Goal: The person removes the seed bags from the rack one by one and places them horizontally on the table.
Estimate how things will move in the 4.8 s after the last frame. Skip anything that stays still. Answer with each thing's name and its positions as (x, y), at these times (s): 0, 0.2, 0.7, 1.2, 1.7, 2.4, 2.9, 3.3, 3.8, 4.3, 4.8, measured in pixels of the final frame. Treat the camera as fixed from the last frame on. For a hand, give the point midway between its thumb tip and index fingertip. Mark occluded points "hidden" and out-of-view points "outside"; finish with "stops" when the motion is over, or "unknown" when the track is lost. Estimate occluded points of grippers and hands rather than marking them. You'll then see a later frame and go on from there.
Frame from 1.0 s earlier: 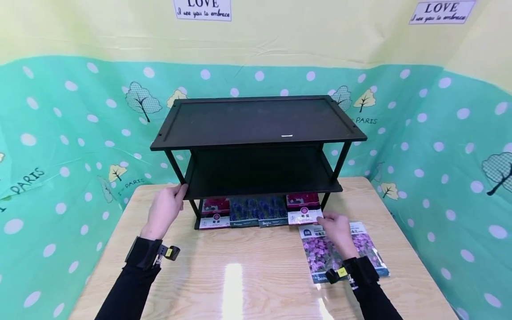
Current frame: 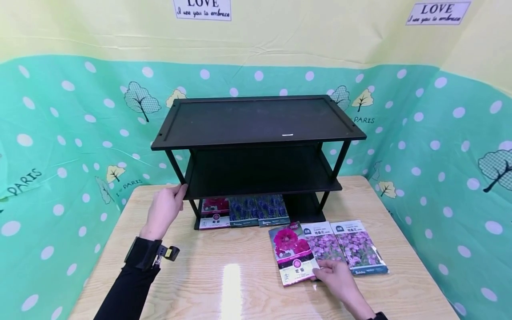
right hand: (317, 271) (316, 272) (312, 268) (311, 266) (311, 269) (311, 264) (308, 240) (303, 224) (304, 227) (302, 231) (295, 227)

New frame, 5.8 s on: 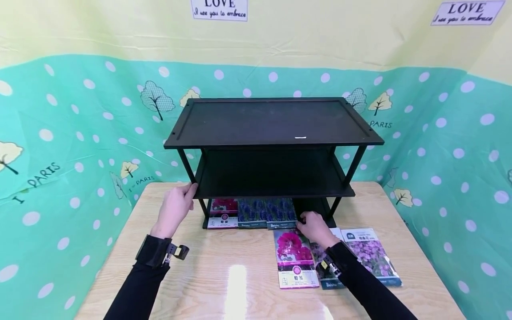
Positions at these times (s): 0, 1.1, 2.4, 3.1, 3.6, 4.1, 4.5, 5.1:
blue lavender seed packet: (281, 212) (280, 211) (286, 213) (289, 213) (291, 215) (291, 219) (281, 237) (269, 258)
right hand: (301, 222) (297, 227) (303, 228) (308, 225) (311, 226) (312, 234) (303, 257) (291, 278)

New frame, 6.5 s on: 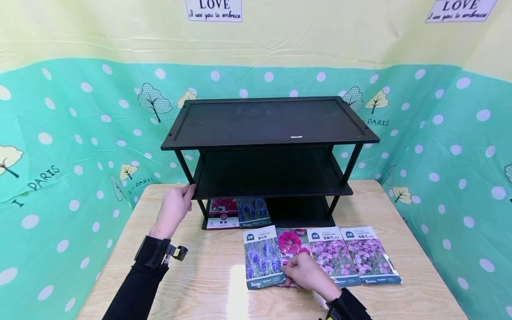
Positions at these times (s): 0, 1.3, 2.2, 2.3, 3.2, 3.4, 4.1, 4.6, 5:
right hand: (284, 278) (280, 251) (266, 228) (265, 227) (267, 225) (267, 226) (268, 222) stops

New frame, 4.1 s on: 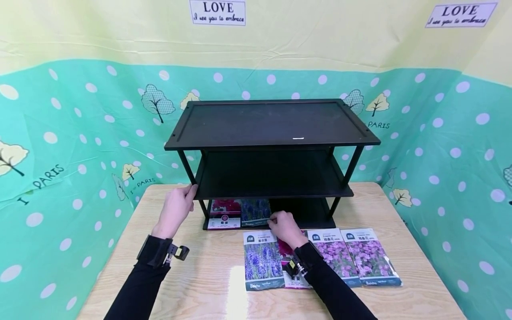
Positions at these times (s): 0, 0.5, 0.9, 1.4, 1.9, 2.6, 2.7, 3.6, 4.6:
blue lavender seed packet: (256, 211) (256, 211) (257, 212) (259, 214) (255, 217) (253, 218) (252, 218) (247, 224) (243, 223)
right hand: (269, 223) (270, 221) (272, 223) (273, 228) (272, 226) (268, 236) (267, 236) (262, 242) (259, 243)

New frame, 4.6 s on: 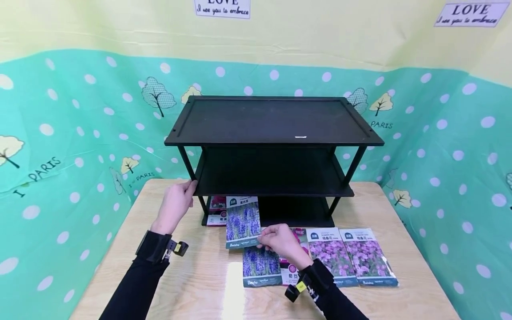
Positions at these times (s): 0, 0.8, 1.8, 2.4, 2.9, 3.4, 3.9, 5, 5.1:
blue lavender seed packet: (243, 221) (242, 227) (235, 247) (231, 253) (228, 253) (225, 254) stops
right hand: (258, 241) (257, 249) (251, 266) (247, 271) (243, 270) (241, 269) (239, 269) (252, 242) (253, 239)

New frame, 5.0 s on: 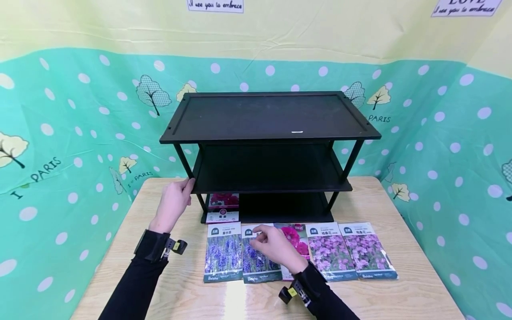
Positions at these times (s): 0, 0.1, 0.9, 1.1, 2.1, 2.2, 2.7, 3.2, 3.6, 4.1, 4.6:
right hand: (251, 240) (252, 238) (257, 227) (254, 225) (236, 215) (236, 215) (235, 217) stops

